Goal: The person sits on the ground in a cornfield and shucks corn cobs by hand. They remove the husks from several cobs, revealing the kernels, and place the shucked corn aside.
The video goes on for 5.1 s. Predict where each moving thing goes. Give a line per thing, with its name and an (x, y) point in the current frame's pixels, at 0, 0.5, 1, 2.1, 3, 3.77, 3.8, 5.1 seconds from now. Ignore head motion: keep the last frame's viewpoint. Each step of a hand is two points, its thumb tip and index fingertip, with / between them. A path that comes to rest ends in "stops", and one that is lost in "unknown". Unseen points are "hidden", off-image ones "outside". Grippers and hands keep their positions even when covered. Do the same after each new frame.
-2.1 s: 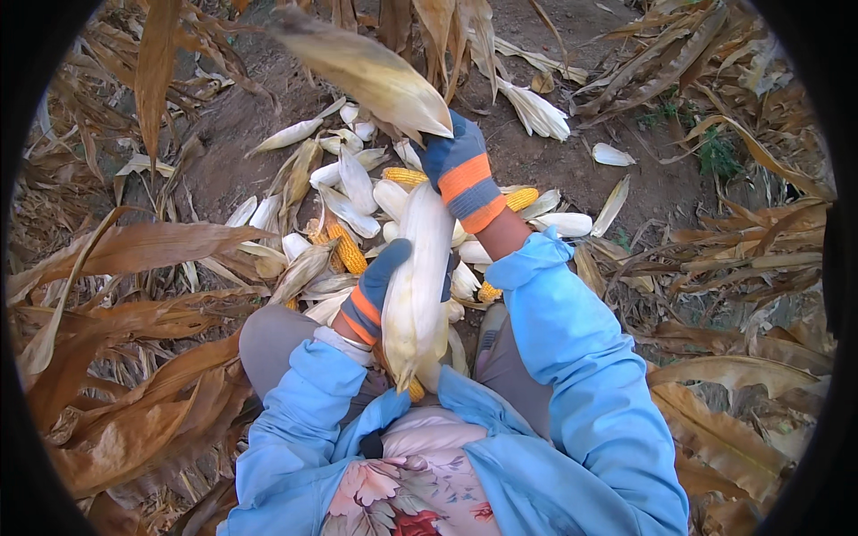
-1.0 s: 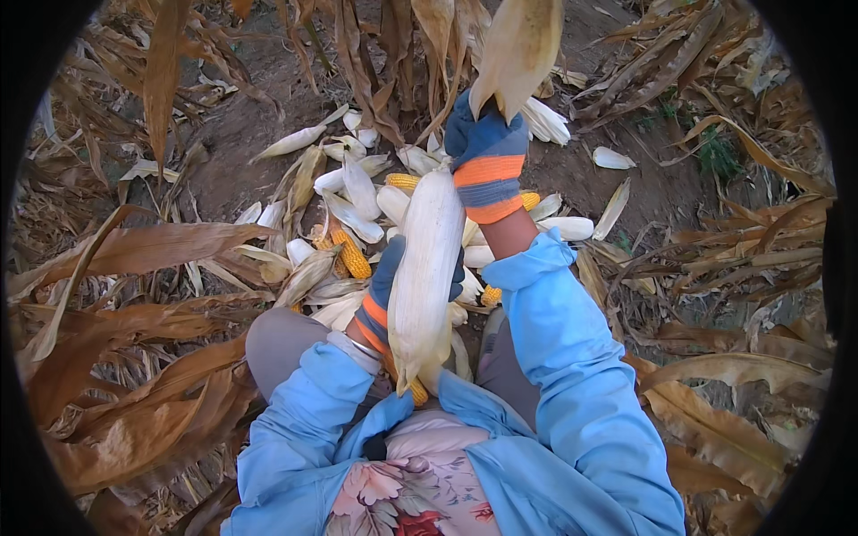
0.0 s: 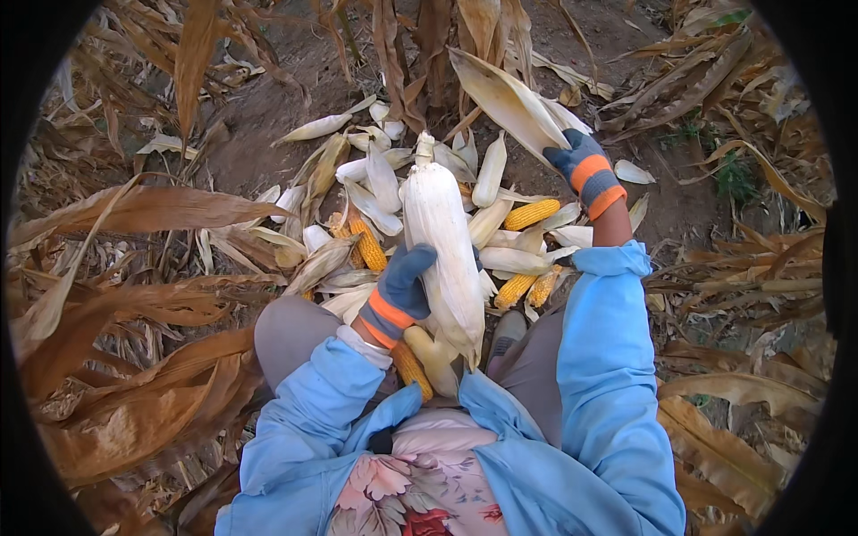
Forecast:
ear of corn in white husk: (444, 257) (429, 248) (428, 240) (425, 217) (434, 225) (442, 234) (442, 233) (436, 229)
tan corn husk leaf: (509, 107) (625, 174) (591, 196) stops
left hand: (428, 250)/(462, 231) (419, 229)/(434, 216) (388, 212)/(409, 199) (411, 217)/(416, 199) (418, 220)/(426, 196) (407, 214)/(428, 193) (408, 214)/(427, 193) (392, 206)/(423, 190)
right hand: (552, 150)/(562, 139) (649, 201)/(672, 190) (600, 158)/(599, 148) (451, 235)/(461, 223) (459, 217)/(465, 206) (462, 203)/(459, 182) (461, 205)/(458, 184) (456, 193)/(451, 180)

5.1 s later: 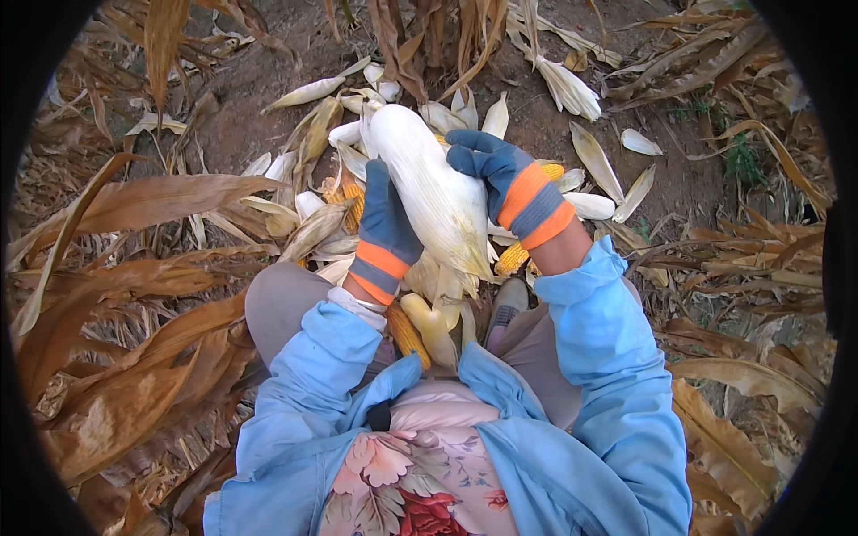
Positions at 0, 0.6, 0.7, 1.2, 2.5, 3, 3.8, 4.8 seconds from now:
ear of corn in white husk: (430, 192) (429, 188) (430, 187) (428, 187) (443, 223) (455, 244) (465, 253) (464, 250)
bunch of cream-white corn husk leaves: hidden hidden hidden hidden (454, 88) (432, 113) (388, 143) (389, 143)
left hand: (382, 167)/(416, 150) (372, 173)/(424, 151) (374, 172)/(423, 150) (372, 172)/(418, 147) (415, 197)/(477, 207) (445, 219)/(481, 213) (477, 256)/(465, 193) (483, 256)/(452, 187)
right hand: (451, 152)/(446, 139) (461, 137)/(447, 129) (463, 137)/(448, 127) (470, 130)/(454, 122) (508, 103)/(519, 75) (469, 147)/(467, 121) (461, 155)/(445, 130) (455, 160)/(448, 134)

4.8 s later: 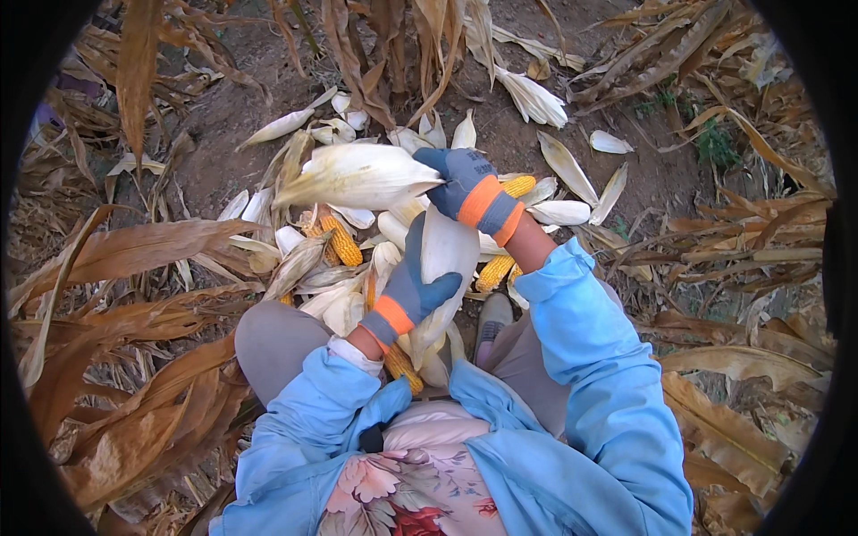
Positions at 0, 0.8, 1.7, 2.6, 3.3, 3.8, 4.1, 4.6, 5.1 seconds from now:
ear of corn in white husk: (441, 275) (443, 277) (440, 283) (442, 278) (422, 276) (416, 273) (419, 273) (425, 282) (433, 291)
bunch of cream-white corn husk leaves: (359, 177) (509, 72) (466, 79) (578, 74) (508, 40) (559, 53) (558, 52) (484, 42) (608, 46)
left hand: (460, 279)/(424, 213) (426, 268)/(469, 257) (425, 252)/(462, 258) (408, 238)/(472, 246) (395, 230)/(461, 233) (389, 231)/(470, 237) (398, 231)/(469, 241) (396, 230)/(458, 240) (410, 240)/(475, 254)
right hand: (424, 188)/(416, 163) (484, 106)/(465, 112) (454, 116)/(440, 121) (538, 84)/(535, 100) (475, 92)/(457, 99) (518, 85)/(507, 98) (516, 86)/(504, 102) (481, 92)/(462, 110) (548, 72)/(544, 83)

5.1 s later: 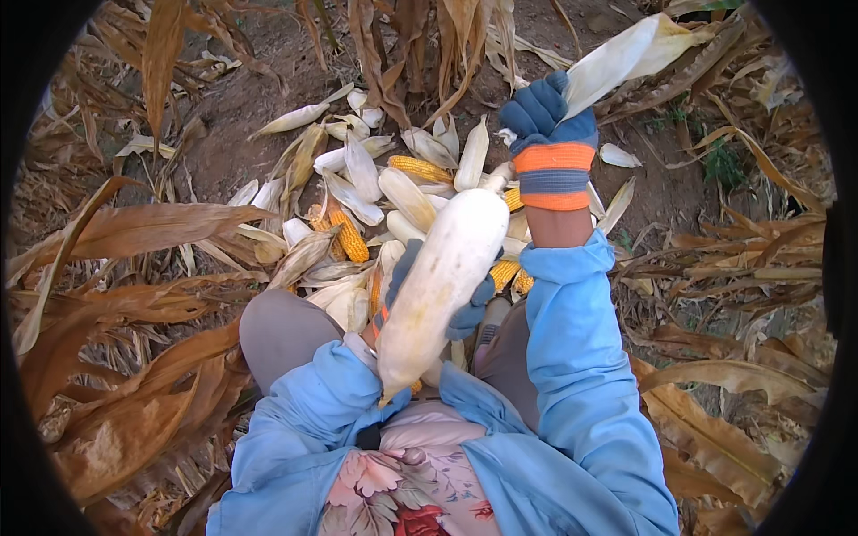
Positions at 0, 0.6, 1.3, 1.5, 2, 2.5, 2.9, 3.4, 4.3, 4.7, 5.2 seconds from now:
ear of corn in white husk: (441, 288) (421, 227) (411, 225) (405, 223) (408, 233) (413, 229) (405, 226) (404, 233) (399, 227) (402, 236) (404, 218)
bunch of cream-white corn husk leaves: (622, 60) (477, 70) (403, 119) (390, 131) (383, 138) (378, 150) (390, 136) (381, 146) (388, 138) (371, 162) (418, 117)
left hand: (421, 237)/(484, 254) (373, 204)/(417, 194) (390, 208)/(401, 188) (393, 208)/(396, 183) (387, 203)/(401, 183) (388, 202)/(398, 181) (391, 203)/(393, 184) (385, 202)/(396, 185) (378, 196)/(378, 172) (378, 196)/(373, 176) (359, 194)/(388, 173)
right hand: (563, 83)/(559, 93) (468, 123)/(461, 129) (422, 190)/(426, 175) (418, 204)/(418, 184) (418, 208)/(414, 184) (428, 212)/(427, 192) (427, 211)/(418, 199) (421, 219)/(415, 203) (427, 216)/(419, 207) (419, 228)/(413, 212) (431, 197)/(424, 193)

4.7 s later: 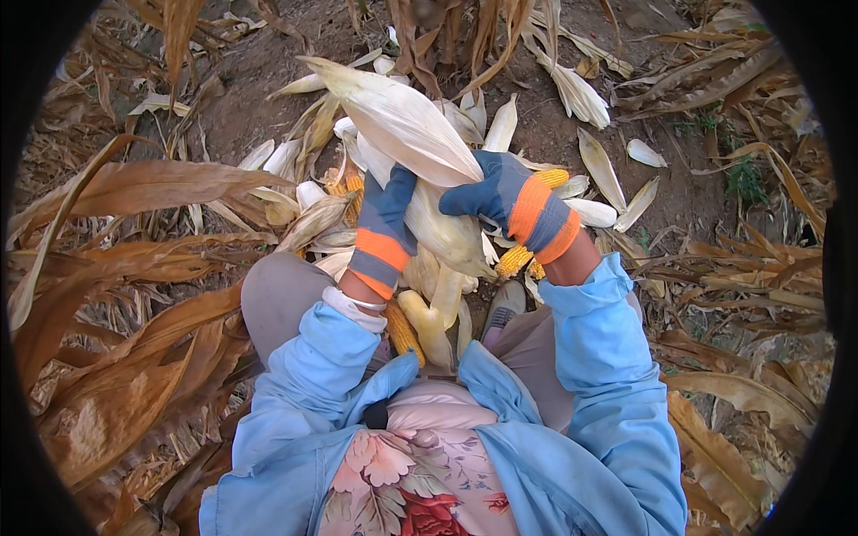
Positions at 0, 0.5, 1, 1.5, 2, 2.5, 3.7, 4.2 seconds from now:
ear of corn in white husk: (426, 205) (430, 186) (422, 186) (422, 185) (443, 228) (458, 258) (466, 258) (456, 258)
bunch of cream-white corn husk leaves: (401, 123) (456, 81) (462, 76) (484, 64) (563, 53) (610, 53) (424, 90) (374, 138)
left hand: (404, 160)/(400, 140) (384, 156)/(416, 139) (368, 161)/(428, 151) (353, 163)/(419, 143) (412, 173)/(450, 159) (447, 201)/(488, 221) (487, 247)/(487, 196) (479, 247)/(459, 186)
right hand: (447, 198)/(441, 181) (463, 166)/(454, 162) (464, 157)/(463, 164) (476, 148)/(477, 158) (544, 109)/(532, 104) (580, 85)/(564, 81) (479, 153)/(476, 129) (462, 156)/(464, 129)

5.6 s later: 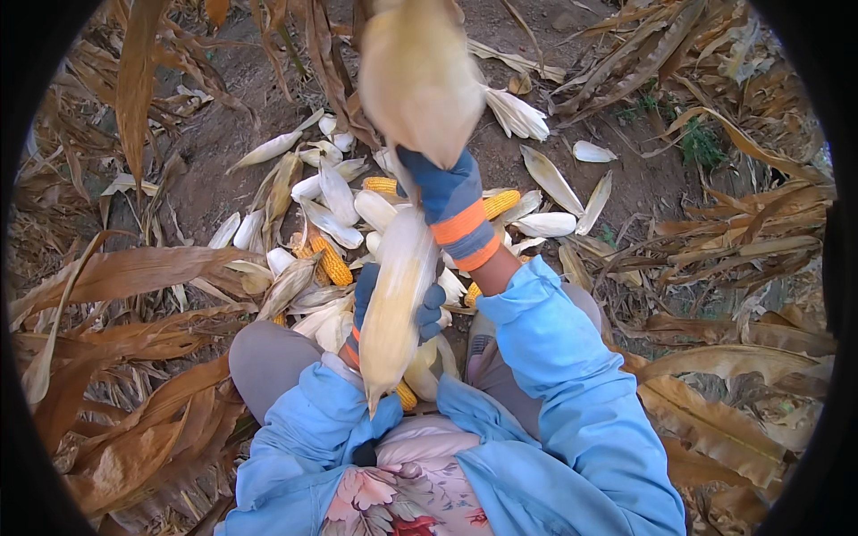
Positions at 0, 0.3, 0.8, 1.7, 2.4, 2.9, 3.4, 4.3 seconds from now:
ear of corn in white husk: (398, 303) (405, 303) (407, 292) (429, 277) (411, 301) (407, 299) (413, 291) (396, 268)
bunch of cream-white corn husk leaves: (418, 83) (434, 72) (535, 54) (492, 46) (572, 78) (554, 68) (488, 117) (469, 128)
left hand: (373, 266)/(435, 271) (384, 267)/(438, 267) (392, 251)/(446, 251) (426, 256)/(437, 231) (377, 254)/(450, 257) (381, 256)/(436, 251) (389, 255)/(422, 260) (359, 235)/(402, 239)
right hand: (403, 152)/(410, 133) (425, 138)/(423, 140) (477, 100)/(467, 137) (448, 108)/(439, 118) (496, 113)/(482, 117) (529, 109)/(522, 117) (483, 153)/(496, 158) (499, 119)/(510, 119)

